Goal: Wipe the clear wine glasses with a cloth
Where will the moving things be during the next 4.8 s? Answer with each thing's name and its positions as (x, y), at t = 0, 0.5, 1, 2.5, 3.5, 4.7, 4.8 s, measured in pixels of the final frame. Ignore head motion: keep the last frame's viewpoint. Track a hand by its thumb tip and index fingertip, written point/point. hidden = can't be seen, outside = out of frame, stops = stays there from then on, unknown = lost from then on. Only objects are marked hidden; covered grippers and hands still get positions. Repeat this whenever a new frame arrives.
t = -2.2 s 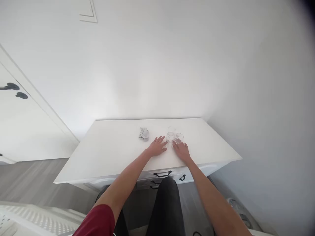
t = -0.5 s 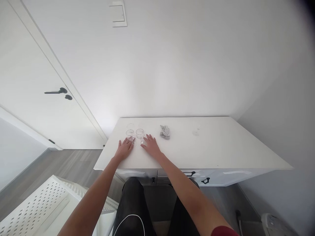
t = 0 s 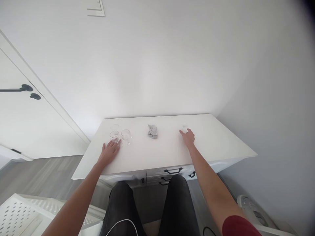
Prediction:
clear wine glass: (185, 130) (174, 132) (146, 141) (147, 141) (171, 213) (161, 231) (163, 234)
light gray cloth: (153, 131) (153, 131) (153, 131) (203, 199) (183, 193) (167, 211) (171, 223)
left hand: (118, 146)/(121, 140) (118, 146)/(121, 140) (118, 146)/(121, 140) (150, 144)/(146, 140) (171, 214)/(162, 194) (163, 233)/(157, 215) outside/(159, 218)
right hand: (181, 130)/(187, 129) (169, 134)/(168, 138) (144, 146)/(143, 149) (201, 175)/(199, 179) (204, 195)/(195, 184) outside/(164, 202) outside/(164, 204)

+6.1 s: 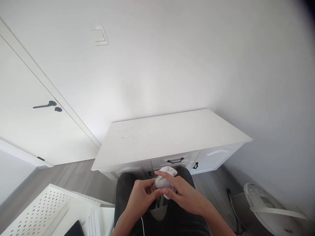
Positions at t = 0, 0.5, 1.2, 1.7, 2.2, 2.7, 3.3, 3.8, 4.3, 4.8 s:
clear wine glass: (159, 184) (157, 178) (155, 183) (155, 180) (154, 178) (154, 177) (146, 179) (140, 182) (135, 185) (127, 189)
light gray cloth: (165, 179) (162, 173) (167, 195) (162, 180) (154, 168) (156, 174) (148, 184) (142, 204) (139, 211) (148, 185)
left hand: (164, 190)/(161, 191) (159, 187)/(158, 176) (160, 194)/(155, 178) (161, 188)/(152, 184) (157, 178)/(158, 182) (154, 179)/(157, 183) (146, 192)/(145, 203) (147, 182)/(144, 176) (141, 186)/(138, 177) (135, 197)/(130, 175)
right hand: (166, 188)/(159, 173) (172, 182)/(160, 166) (161, 181)/(152, 177) (159, 177)/(153, 173) (153, 185)/(146, 169) (163, 167)/(159, 167) (145, 184)/(145, 172) (140, 199)/(139, 190) (136, 207)/(136, 199) (154, 179)/(146, 179)

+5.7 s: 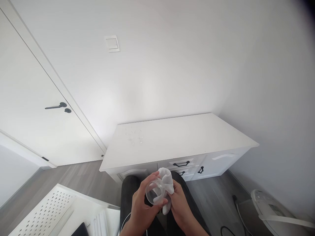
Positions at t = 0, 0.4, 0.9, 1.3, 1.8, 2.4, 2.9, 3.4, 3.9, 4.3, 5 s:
clear wine glass: (155, 192) (154, 192) (150, 198) (147, 192) (150, 185) (154, 170) (155, 148) (164, 137) (173, 128) (171, 132) (171, 132)
clear wine glass: (131, 138) (131, 138) (131, 138) (131, 138) (131, 138) (131, 138) (131, 138) (131, 138) (131, 138) (138, 137) (149, 159)
light gray cloth: (166, 184) (166, 184) (167, 183) (161, 190) (169, 197) (178, 182) (176, 165) (173, 160) (178, 147) (175, 158) (167, 176)
left hand: (165, 198)/(156, 177) (164, 202)/(154, 178) (160, 198)/(149, 180) (158, 196)/(148, 176) (156, 190)/(151, 174) (160, 171)/(156, 160) (160, 147)/(155, 142) (151, 143)/(147, 141) (139, 143)/(138, 142) (138, 140)/(137, 139) (145, 155)/(147, 153)
right hand: (162, 183)/(160, 181) (165, 184)/(162, 178) (168, 183)/(165, 176) (165, 181)/(155, 177) (167, 187)/(167, 193) (159, 180)/(156, 175) (162, 161)/(156, 155) (166, 149)/(163, 143) (172, 139)/(171, 133) (177, 150)/(178, 147) (171, 166)/(171, 166)

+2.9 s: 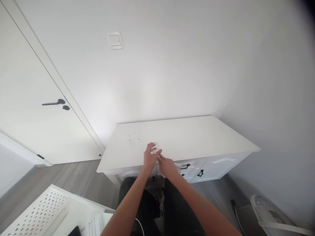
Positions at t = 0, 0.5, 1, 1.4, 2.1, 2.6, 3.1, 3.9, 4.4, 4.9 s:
clear wine glass: (156, 149) (165, 139) (174, 129) (172, 134) stops
clear wine glass: (131, 139) (131, 139) (131, 139) (138, 138) (150, 162) (140, 180) (143, 184) (138, 189) (142, 192) (150, 196)
light gray cloth: (176, 168) (174, 163) (179, 149) (176, 160) (167, 180) (155, 176) (155, 192) (163, 191) (160, 196) (163, 194)
left hand: (161, 149)/(156, 144) (151, 144)/(147, 142) (138, 143)/(138, 143) (137, 140)/(137, 140) (145, 157)/(147, 155) (150, 175)/(144, 166) (153, 178)/(153, 169) (156, 181)/(155, 171) (155, 183)/(157, 175) (155, 200)/(160, 182)
right hand: (162, 163)/(156, 157) (166, 151)/(163, 145) (173, 141)/(172, 135) (178, 153)/(179, 150) (172, 169)/(171, 169) (161, 175)/(158, 170) (156, 193)/(157, 168) (164, 191)/(164, 170) (162, 194)/(157, 178) (163, 186)/(159, 178)

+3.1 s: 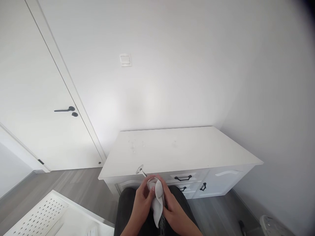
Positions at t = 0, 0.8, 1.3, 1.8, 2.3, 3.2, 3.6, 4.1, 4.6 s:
clear wine glass: (151, 183) (153, 186) (154, 191) (158, 198) (156, 200) (162, 194) (155, 180) (157, 184) (159, 189)
light gray cloth: (158, 199) (166, 199) (163, 205) (165, 202) (162, 205) (173, 192) (168, 191) (164, 184) hidden
left hand: (156, 185)/(156, 176) (159, 187)/(158, 178) (158, 190)/(160, 183) (157, 209)/(162, 191) (158, 210)/(161, 195) (157, 205)/(158, 201) (158, 192)/(158, 200) (163, 196)/(164, 206) (163, 197)/(162, 211)
right hand: (159, 201)/(160, 176) (167, 199)/(166, 177) (165, 202)/(160, 186) (166, 193)/(162, 186) (165, 203)/(161, 184) (170, 191)/(170, 188) (175, 188)/(169, 177) (164, 191)/(169, 171) unknown

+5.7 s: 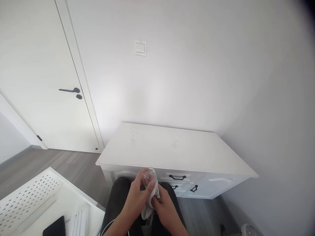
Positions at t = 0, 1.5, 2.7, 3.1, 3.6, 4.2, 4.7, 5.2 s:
clear wine glass: (149, 179) (157, 211) (141, 179) (159, 176) (166, 151) (167, 142) (170, 137) (170, 136)
light gray cloth: (152, 195) (146, 188) (173, 200) (156, 201) hidden hidden hidden (172, 176)
left hand: (153, 181)/(150, 170) (160, 215)/(159, 198) (145, 181)/(138, 166) (163, 179)/(159, 166) (169, 153)/(164, 146) (166, 146)/(159, 140) (145, 142)/(143, 141) (143, 136)/(142, 135)
right hand: (149, 192)/(147, 187) (154, 194)/(153, 190) (168, 200)/(168, 194) (159, 206)/(150, 184) (167, 171)/(162, 160) (163, 160)/(162, 149) (166, 152)/(165, 143) (175, 173)/(173, 169)

